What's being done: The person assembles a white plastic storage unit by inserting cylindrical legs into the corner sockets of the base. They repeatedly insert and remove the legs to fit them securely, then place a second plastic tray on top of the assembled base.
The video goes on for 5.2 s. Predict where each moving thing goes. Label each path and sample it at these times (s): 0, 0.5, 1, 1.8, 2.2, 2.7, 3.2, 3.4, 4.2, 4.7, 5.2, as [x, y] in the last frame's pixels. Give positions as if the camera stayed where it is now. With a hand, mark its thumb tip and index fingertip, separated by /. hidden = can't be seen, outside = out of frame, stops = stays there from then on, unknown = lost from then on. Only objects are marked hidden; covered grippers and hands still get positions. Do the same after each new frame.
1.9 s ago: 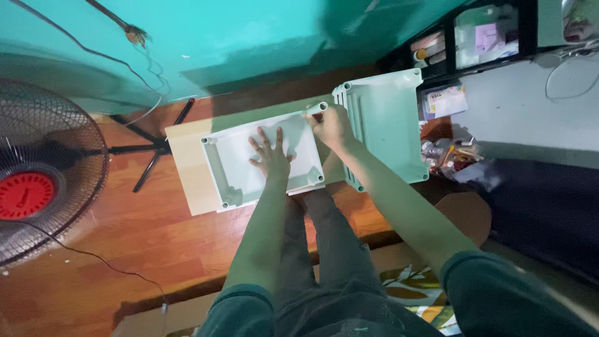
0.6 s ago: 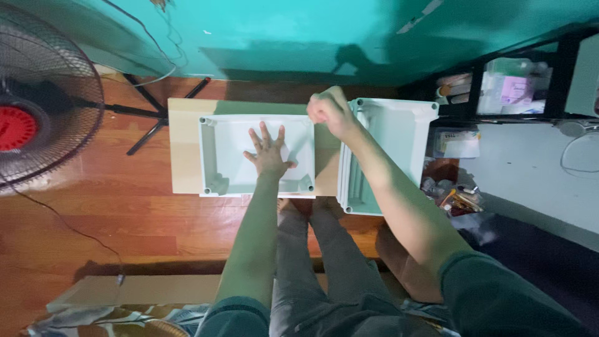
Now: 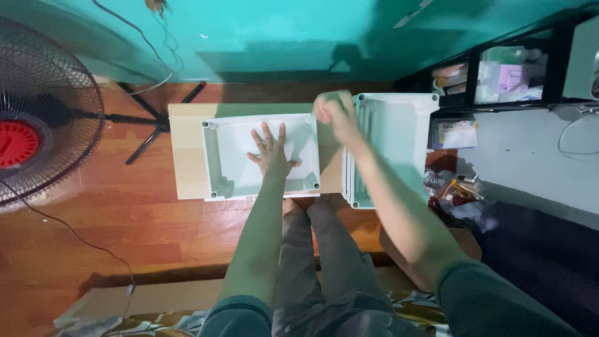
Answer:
white plastic tube leg: [323, 110] [321, 116] [319, 114] [319, 115] [319, 114] [318, 114] [322, 120] [330, 116] [320, 114] [330, 118] [338, 121]
right hand: [321, 100]/[330, 118] [323, 110]/[323, 114] [322, 104]/[319, 110] [318, 110]/[312, 125] [307, 89]/[314, 113] [297, 102]/[319, 122] [295, 116]/[316, 126] [332, 84]/[318, 113] [302, 95]/[309, 107] [329, 90]/[318, 112] [342, 94]/[326, 120]

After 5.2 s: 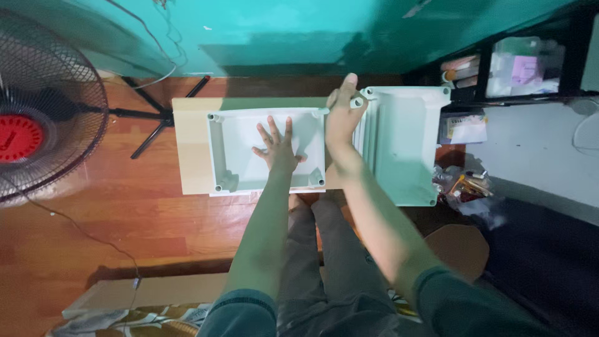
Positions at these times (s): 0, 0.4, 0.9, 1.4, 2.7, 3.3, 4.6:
white plastic tube leg: [346, 106] [336, 106] [323, 89] stops
white plastic tube leg: hidden hidden hidden [373, 124] [405, 127] [345, 157] [342, 171]
left hand: [306, 160]/[289, 118] [307, 159]/[290, 117] [306, 156]/[288, 114] [315, 149]/[309, 143] [385, 200]/[381, 198] [287, 185]/[294, 201] [301, 179]/[296, 147]
right hand: [350, 79]/[334, 108] [313, 90]/[327, 112] [316, 100]/[336, 79] [368, 142]/[373, 133] [398, 172]/[394, 157] [342, 166]/[342, 157] [332, 175]/[339, 170]

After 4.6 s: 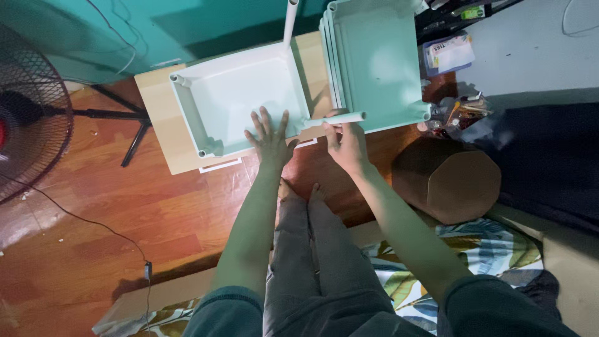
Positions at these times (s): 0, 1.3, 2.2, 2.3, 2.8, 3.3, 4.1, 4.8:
white plastic tube leg: [334, 119] [314, 125] [302, 127] [305, 129] [298, 132] [320, 124] [302, 137] [308, 129]
left hand: [298, 142]/[285, 111] [293, 143]/[283, 110] [292, 140]/[283, 110] [286, 144]/[285, 110] [289, 141]/[286, 111] [295, 145]/[288, 114] [297, 135]/[285, 110] [292, 143]/[287, 114]
right hand: [325, 123]/[329, 117] [298, 104]/[306, 131] [279, 123]/[289, 131] [283, 134]/[298, 140] [279, 129]/[285, 132] [321, 109]/[313, 124] [285, 136]/[289, 141] [283, 127]/[295, 144]

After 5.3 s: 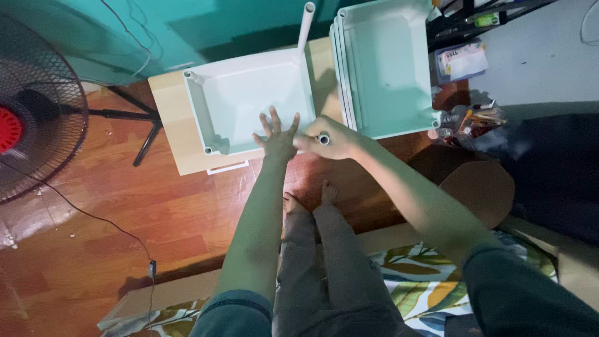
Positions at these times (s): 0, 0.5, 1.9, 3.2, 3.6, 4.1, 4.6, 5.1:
white plastic tube leg: hidden hidden [360, 75] [351, 80] [352, 94] [323, 175] [196, 193] [197, 125]
left hand: [290, 146]/[299, 114] [305, 137]/[297, 119] [301, 139]/[294, 107] [337, 149]/[335, 146] [346, 153]/[346, 149] [277, 188]/[283, 175] [174, 204]/[177, 195] [184, 148]/[186, 139]
right hand: [292, 140]/[297, 146] [293, 130]/[299, 133] [305, 127]/[334, 101] [353, 118]/[361, 118] [377, 129]/[378, 126] [343, 179]/[336, 167] [231, 179]/[233, 171] [197, 119]/[194, 120]

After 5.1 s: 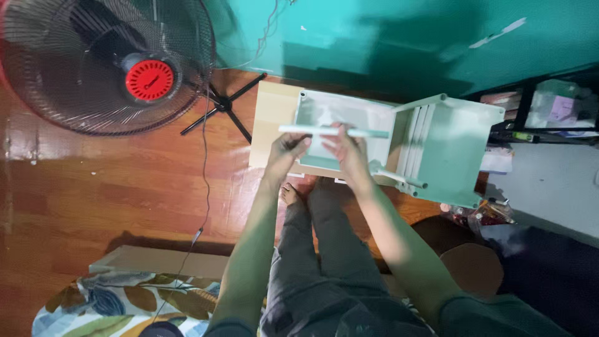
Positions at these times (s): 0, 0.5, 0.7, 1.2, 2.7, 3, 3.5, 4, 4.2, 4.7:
white plastic tube leg: [334, 131] [349, 103] [342, 96] [304, 89] [300, 87] [303, 84] [303, 82] [303, 88] [303, 82] [305, 83]
left hand: [308, 142]/[307, 136] [301, 125]/[296, 108] stops
right hand: [342, 127]/[334, 126] [345, 98]/[343, 101] [335, 92]/[336, 93] [295, 91]/[300, 88] [281, 81]/[290, 85] [288, 65]/[302, 89] [281, 82]/[296, 97] [282, 75]/[292, 85] [283, 68]/[300, 85] [282, 74]/[302, 86]

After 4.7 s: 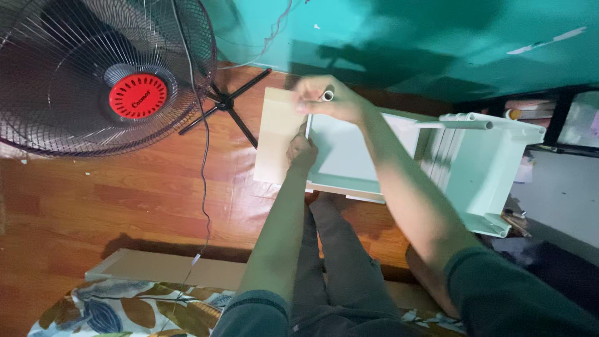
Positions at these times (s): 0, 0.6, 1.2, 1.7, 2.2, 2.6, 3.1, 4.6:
white plastic tube leg: [323, 97] [324, 100] [323, 99] [327, 97] [335, 100] [328, 100] [326, 103] [330, 108]
right hand: [299, 87]/[319, 100] [299, 100]/[308, 103] [303, 84]/[323, 106] [321, 68]/[319, 97] [330, 72]/[321, 102] [302, 95]/[317, 108] [298, 91]/[308, 90] [328, 131]/[344, 116]

